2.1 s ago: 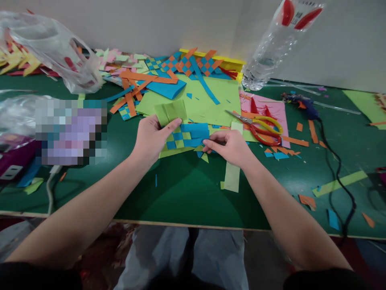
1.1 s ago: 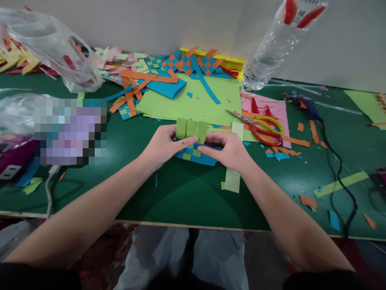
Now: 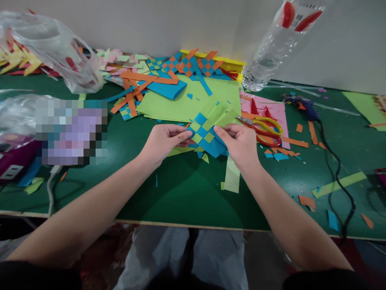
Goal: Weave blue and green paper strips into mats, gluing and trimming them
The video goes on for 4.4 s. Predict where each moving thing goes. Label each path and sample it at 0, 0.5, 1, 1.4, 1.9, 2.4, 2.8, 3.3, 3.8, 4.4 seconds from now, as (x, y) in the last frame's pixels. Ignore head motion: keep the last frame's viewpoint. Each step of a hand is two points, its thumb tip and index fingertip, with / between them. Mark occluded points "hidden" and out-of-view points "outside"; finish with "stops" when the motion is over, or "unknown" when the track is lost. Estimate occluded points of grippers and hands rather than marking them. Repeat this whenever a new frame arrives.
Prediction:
blue and green woven paper mat: (209, 130) (212, 127) (227, 116) (224, 118) (216, 125) (204, 144) (202, 152) (195, 163) stops
long blue paper strip: hidden hidden (196, 146) (195, 143) (194, 138) (168, 120) (182, 125) (187, 127) (190, 130) (182, 126)
left hand: (194, 132)/(192, 133) (190, 124)/(190, 121) (200, 159)/(206, 155) (193, 146)/(201, 142) (196, 148)/(201, 139) (187, 144)/(194, 139) (178, 126)/(185, 120) (188, 132)/(193, 125) (190, 137)/(197, 129) (176, 186)/(180, 177)
right hand: (213, 127)/(220, 138) (218, 124)/(224, 136) (234, 115)/(233, 122) (231, 116)/(232, 124) (223, 120)/(225, 127) (207, 139)/(212, 143) (200, 152)/(212, 155) (202, 147)/(202, 145) (188, 188)/(187, 166) (200, 153)/(197, 151)

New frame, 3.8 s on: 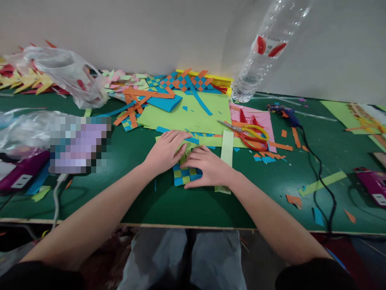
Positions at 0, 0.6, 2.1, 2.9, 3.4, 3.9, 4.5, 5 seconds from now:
blue and green woven paper mat: (188, 168) (189, 167) (185, 181) (186, 181) (186, 181) (188, 180) (186, 179) (184, 180)
left hand: (185, 144)/(191, 137) (173, 189)/(177, 180) (175, 176)/(179, 164) (178, 186)/(181, 165) (177, 188)/(185, 172) (177, 195)/(182, 193) (171, 172)/(176, 171) (174, 168)/(183, 162)
right hand: (184, 190)/(183, 170) (194, 158)/(192, 157) (187, 184)/(187, 167) (187, 185)/(186, 170) (189, 165)/(191, 162) (189, 162)/(189, 162) (186, 178)/(186, 166) (183, 189)/(188, 183)

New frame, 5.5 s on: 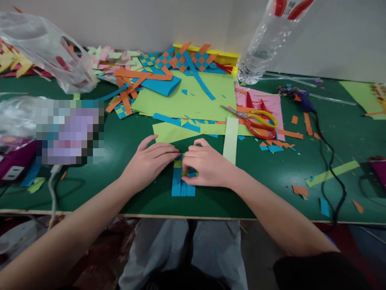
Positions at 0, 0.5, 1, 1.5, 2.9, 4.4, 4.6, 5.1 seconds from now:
left hand: (171, 158)/(179, 157) (173, 158)/(177, 155) (177, 171)/(174, 145) (175, 167)/(174, 150) (170, 161)/(176, 149) (171, 160)/(177, 154) (173, 164)/(177, 155) (177, 170)/(179, 155)
right hand: (183, 176)/(188, 173) (180, 173)/(189, 172) (181, 177)/(181, 154) (183, 172)/(183, 153) (182, 171)/(185, 158) (182, 169)/(187, 169) (185, 168)/(188, 170) (192, 163)/(190, 169)

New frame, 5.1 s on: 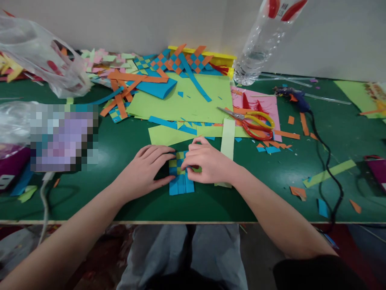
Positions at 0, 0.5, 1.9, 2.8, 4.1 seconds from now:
left hand: (174, 174)/(175, 158) (171, 167)/(175, 153) (180, 154)/(174, 155) (185, 162)/(180, 156) (186, 155)/(182, 155)
right hand: (189, 167)/(187, 172) (199, 141)/(195, 147) (200, 160)/(204, 159) (194, 174)/(191, 167) (194, 167)/(192, 163)

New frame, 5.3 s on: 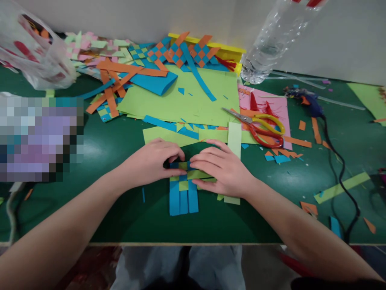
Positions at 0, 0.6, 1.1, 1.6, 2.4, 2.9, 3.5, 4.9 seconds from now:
left hand: (184, 172)/(180, 163) (185, 170)/(178, 165) (186, 167)/(180, 163) (184, 168)/(178, 162) (184, 167)/(176, 164) (182, 168)/(174, 165) (178, 166)/(171, 164) (172, 155)/(170, 154)
right hand: (193, 181)/(189, 168) (193, 180)/(191, 166) (193, 178)/(190, 165) (198, 191)/(187, 165) (196, 185)/(188, 164) (180, 192)/(181, 170) (182, 188)/(178, 168) (205, 184)/(214, 191)

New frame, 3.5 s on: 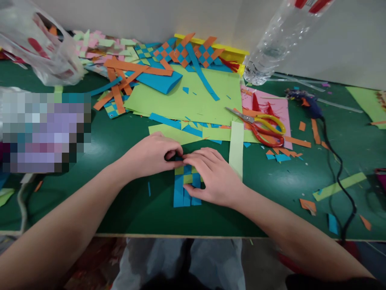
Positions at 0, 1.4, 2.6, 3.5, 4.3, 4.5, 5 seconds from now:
left hand: (183, 162)/(176, 160) (177, 151)/(175, 151) (172, 157)/(177, 157) (175, 159)/(178, 159) (179, 176)/(185, 156) (179, 176)/(185, 158) (178, 175)/(185, 161)
right hand: (187, 182)/(184, 163) (210, 179)/(217, 186) (211, 175)/(217, 184) (206, 168)/(208, 170) stops

